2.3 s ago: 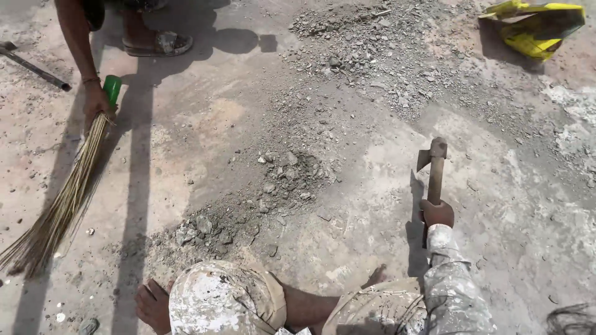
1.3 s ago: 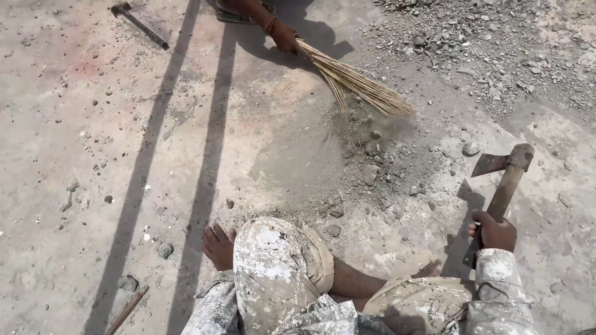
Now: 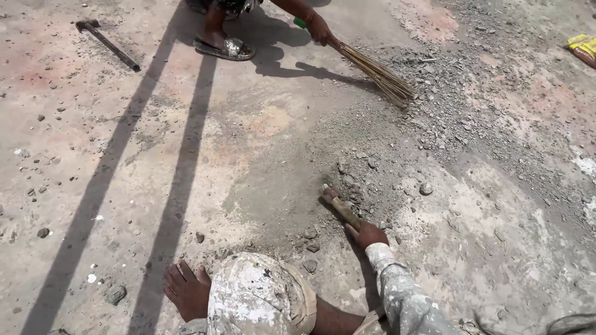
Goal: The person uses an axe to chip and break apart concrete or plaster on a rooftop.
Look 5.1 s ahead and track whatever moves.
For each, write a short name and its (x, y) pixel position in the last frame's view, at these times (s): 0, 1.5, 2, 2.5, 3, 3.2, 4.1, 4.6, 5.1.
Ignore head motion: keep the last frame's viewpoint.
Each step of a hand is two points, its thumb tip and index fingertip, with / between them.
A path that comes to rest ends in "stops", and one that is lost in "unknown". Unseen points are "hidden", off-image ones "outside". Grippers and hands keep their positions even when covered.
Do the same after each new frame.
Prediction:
wooden-handled axe with red head: (343, 209) (330, 237) (360, 198) (361, 201) (349, 221) (369, 185) (372, 201) (382, 173) (366, 186)
right hand: (345, 229)/(357, 231) (345, 252)/(358, 247) (366, 220)/(380, 225) (364, 222)/(376, 225) (358, 236)/(368, 230) (373, 209)/(385, 219) (371, 221)/(377, 221) (380, 201)/(386, 212) (374, 212)/(383, 227)

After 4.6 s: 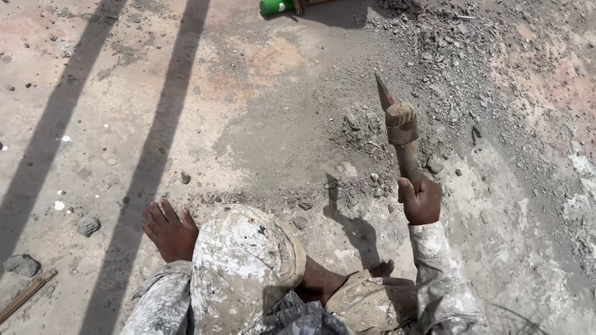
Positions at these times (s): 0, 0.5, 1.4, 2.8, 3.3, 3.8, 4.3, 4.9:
wooden-handled axe with red head: (405, 149) (379, 158) (361, 184) (342, 186) (331, 179) (300, 208) (322, 210) (333, 212)
right hand: (397, 179)/(397, 191) (381, 187)/(385, 204) (357, 203)/(366, 202) (344, 206)/(355, 221) (335, 200)/(344, 207) (309, 231)/(321, 237) (330, 230)/(339, 242) (345, 236)/(356, 239)

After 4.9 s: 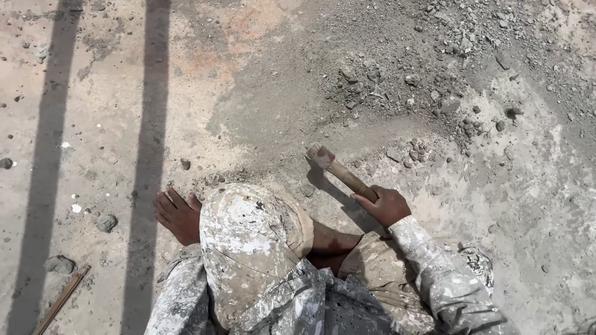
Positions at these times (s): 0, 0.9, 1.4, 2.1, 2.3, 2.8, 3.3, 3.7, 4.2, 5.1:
wooden-handled axe with red head: (343, 174) (353, 173) (372, 169) (337, 174) (350, 150) (347, 152) (351, 155) (350, 156) (372, 143) (356, 177)
left hand: (192, 194)/(168, 189) (193, 194)/(168, 188) (194, 194)/(169, 188) (196, 193)/(169, 186) (196, 193)/(170, 187) (198, 193)/(171, 188) (200, 193)/(175, 187) (200, 190)/(175, 185) (203, 191)/(177, 185) (205, 184)/(179, 180)
right hand: (356, 197)/(370, 198) (364, 196)/(368, 187) (367, 183)/(372, 182) (360, 194)/(365, 189) (364, 180)/(372, 178) (367, 181)/(375, 177) (370, 178)/(375, 176) (366, 179)/(372, 176) (375, 165)/(381, 162) (379, 205)/(387, 197)

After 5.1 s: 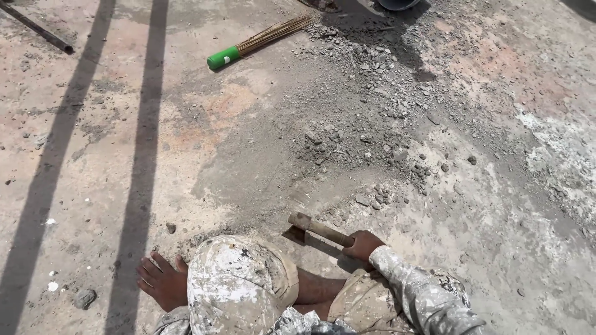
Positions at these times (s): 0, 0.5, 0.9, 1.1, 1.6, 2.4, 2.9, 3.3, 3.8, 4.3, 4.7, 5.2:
wooden-handled axe with red head: (321, 230) (364, 192) (291, 230) (361, 183) (317, 216) (359, 186) (312, 215) (342, 187) (300, 233) (302, 211) (368, 171) (334, 204)
left hand: (178, 257)/(152, 256) (185, 244)/(161, 240) (188, 240)/(163, 233) (190, 245)/(163, 238) stops
right hand: (345, 252)/(351, 245) (364, 217)/(375, 221) (315, 240)/(326, 233) (360, 200)/(370, 203) (343, 224)/(349, 215) (368, 202)/(381, 206) (331, 225)/(345, 219) (351, 196)/(364, 194) (326, 226)/(332, 210) (325, 217)/(338, 210) (369, 183)/(383, 186) (350, 200)/(361, 192)

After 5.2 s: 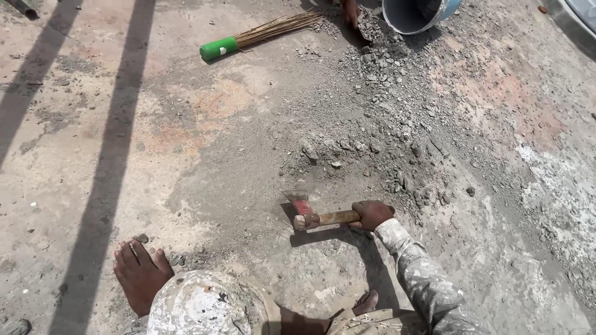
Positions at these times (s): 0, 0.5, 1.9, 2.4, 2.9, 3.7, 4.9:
wooden-handled axe with red head: (328, 219) (323, 208) (304, 210) (334, 187) (323, 206) (354, 185) (323, 230)
right hand: (346, 217)/(357, 209) (342, 223)/(355, 219) (329, 221)/(332, 213) (353, 206)/(359, 201) (350, 210)/(350, 204) (369, 205)/(376, 200) (354, 211)/(354, 205)

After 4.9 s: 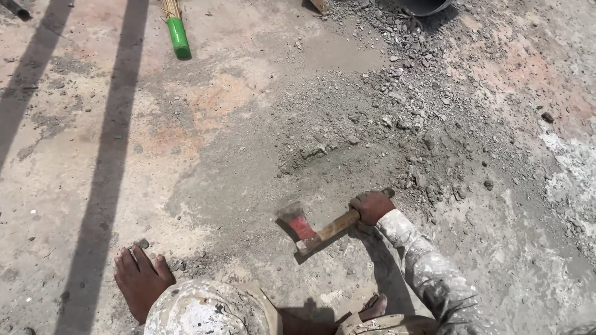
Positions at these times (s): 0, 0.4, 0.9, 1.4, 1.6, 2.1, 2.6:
wooden-handled axe with red head: (327, 232) (348, 176) (433, 155) (364, 171) (380, 150) (411, 144) (397, 154)
right hand: (358, 211)/(359, 205) (371, 190)/(375, 186) (414, 181)/(420, 186) (383, 192)/(387, 188) (387, 179)/(395, 180) (404, 173)/(413, 179) (389, 183)/(399, 187)

